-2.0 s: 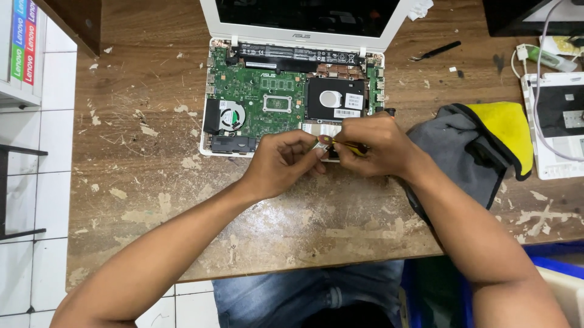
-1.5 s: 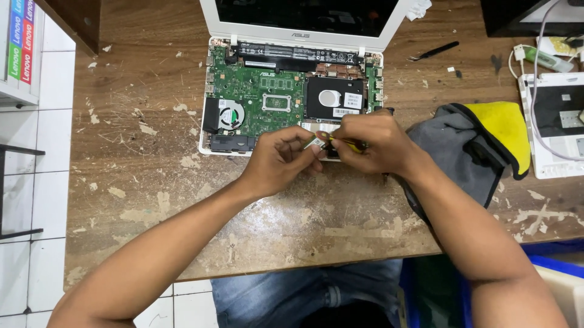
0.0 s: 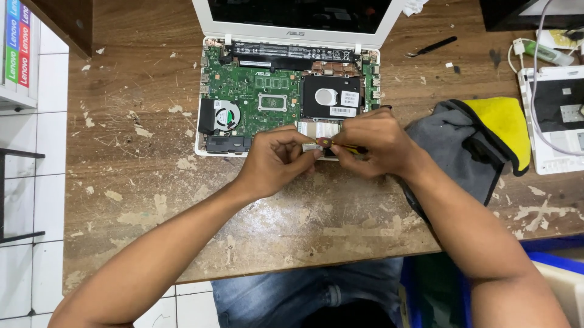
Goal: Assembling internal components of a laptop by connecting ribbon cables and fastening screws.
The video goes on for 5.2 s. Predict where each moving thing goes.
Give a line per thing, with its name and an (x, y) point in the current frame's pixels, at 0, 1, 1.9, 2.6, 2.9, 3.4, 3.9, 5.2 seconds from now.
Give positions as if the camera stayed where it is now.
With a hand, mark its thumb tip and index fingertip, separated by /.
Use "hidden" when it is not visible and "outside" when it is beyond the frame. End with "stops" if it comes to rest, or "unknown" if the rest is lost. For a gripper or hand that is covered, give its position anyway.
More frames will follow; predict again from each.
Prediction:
small Wi-Fi card with white label: (312, 147) (307, 138) (311, 141) (312, 140) (310, 137) (311, 138) (350, 129) (360, 132)
yellow and red toothbrush: (352, 148) (348, 145) (350, 139) (349, 140) (355, 134) (411, 157) stops
thin black antenna wire: hidden hidden hidden hidden hidden hidden (366, 109) (363, 121)
left hand: (316, 153)/(317, 147) (310, 144)/(313, 138) (315, 144)/(318, 144) (316, 144)/(319, 143) (310, 140)/(317, 137) (314, 143)/(308, 127) (347, 121)/(358, 110) (354, 126)/(356, 126)
right hand: (336, 145)/(340, 150) (328, 140)/(335, 147) (329, 134)/(333, 141) (328, 132)/(336, 139) (337, 127)/(345, 137) (386, 126)/(402, 125) (378, 118)/(376, 108) (370, 127)/(363, 126)

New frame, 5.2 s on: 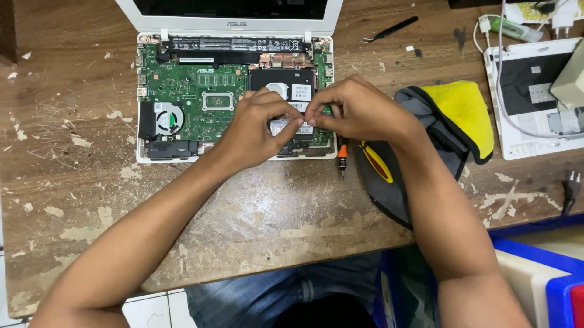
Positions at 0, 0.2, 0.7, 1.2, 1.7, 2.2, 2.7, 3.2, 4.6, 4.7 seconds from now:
left hand: (300, 123)/(301, 123) (296, 124)/(299, 124) (296, 140)/(299, 124) (297, 140)/(302, 123) (298, 140)/(302, 122) (298, 141)/(301, 121) (299, 140)/(297, 132) (300, 140)/(297, 137) (302, 140)/(303, 126) (302, 139)/(303, 127)
right hand: (315, 123)/(308, 123) (314, 122)/(310, 120) (317, 121)/(312, 119) (326, 125)/(317, 124) (324, 120)/(320, 119) (326, 127)/(317, 125) (323, 126)/(313, 119) (321, 117)/(316, 113) (320, 123)/(323, 121) (319, 120)/(324, 120)

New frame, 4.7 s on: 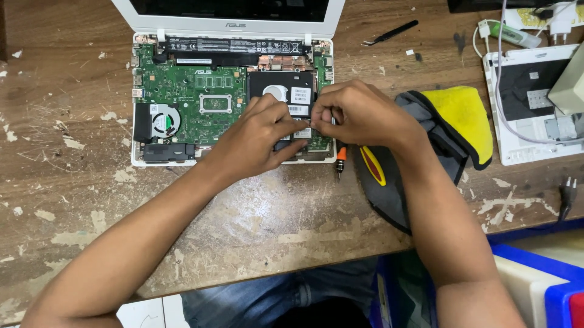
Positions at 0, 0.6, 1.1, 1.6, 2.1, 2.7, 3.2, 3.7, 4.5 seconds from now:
right hand: (319, 125)/(323, 124) (324, 125)/(318, 125) (323, 125)/(319, 125) (324, 125)/(318, 125) (322, 122)/(316, 122) (322, 123)/(315, 122) (321, 124)/(315, 124) (322, 122)/(317, 120) (326, 116)/(325, 115)

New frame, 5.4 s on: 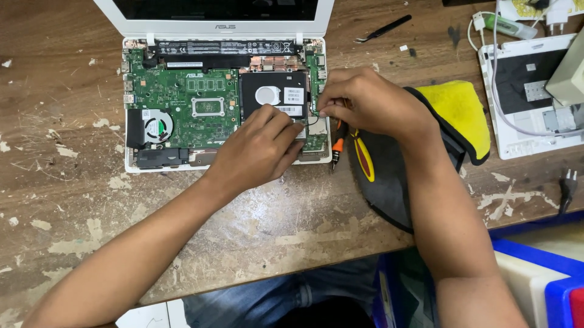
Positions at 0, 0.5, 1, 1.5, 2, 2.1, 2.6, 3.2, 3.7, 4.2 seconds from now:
thin black antenna wire: (317, 118) (315, 118) (315, 118) (310, 112) (311, 113) (311, 114) (313, 111) (310, 108) (308, 116) (309, 113)
left hand: (300, 144)/(298, 132) (301, 144)/(298, 131) (299, 143)/(307, 134) (300, 140)/(307, 126) (301, 140)/(306, 120) (301, 141)/(306, 121) (301, 145)/(302, 129) (304, 145)/(301, 126) (299, 143)/(296, 129) (299, 139)/(291, 136)
right hand: (325, 112)/(326, 110) (326, 104)/(311, 106) (333, 99)/(308, 109) (338, 104)/(311, 100) (324, 119)/(313, 107) (323, 117)/(312, 107) (321, 115)/(320, 109) (320, 101)/(311, 100) (311, 118)/(309, 113) (331, 120)/(331, 117)

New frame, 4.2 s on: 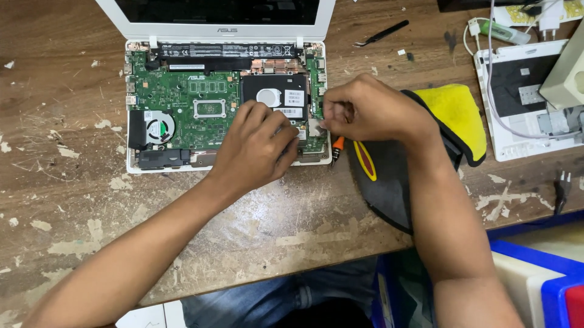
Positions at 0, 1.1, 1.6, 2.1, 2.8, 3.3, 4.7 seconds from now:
orange and black screwdriver: (339, 143) (342, 153) (331, 112) (109, 151) (53, 143) (40, 122) (31, 138)
left hand: (299, 140)/(291, 137) (292, 145)/(289, 138) (274, 184)/(278, 149) (183, 227)/(174, 225) (67, 198)/(41, 174) (45, 185)/(15, 154) (49, 184)/(19, 168)
right hand: (331, 122)/(330, 118) (343, 146)/(355, 135) (334, 134)/(344, 97) (135, 160)/(133, 136) (88, 141)/(91, 125) (80, 124)/(82, 107) (73, 143)/(67, 127)

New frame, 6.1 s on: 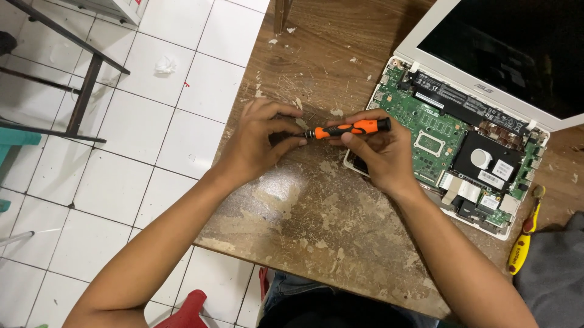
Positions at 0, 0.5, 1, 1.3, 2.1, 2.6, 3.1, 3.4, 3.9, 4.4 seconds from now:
orange and black screwdriver: (347, 128) (349, 128) (362, 132) (368, 139) (419, 181) (489, 213) (567, 225) outside (583, 204) (568, 203)
left hand: (298, 143)/(298, 137) (300, 145)/(297, 140) (306, 150)/(303, 142) (311, 155)/(304, 151) (366, 183)/(365, 174) (436, 206)/(437, 198) (516, 223)/(521, 215) (500, 222)/(522, 202) (495, 220)/(499, 210) (502, 222)/(498, 212)
right hand: (345, 134)/(346, 121) (346, 133)/(347, 121) (364, 133)/(366, 120) (372, 143)/(374, 129) (423, 184)/(425, 173) (497, 221)/(497, 208) (577, 233)/(575, 218) outside (566, 207)/outside (543, 206)/outside

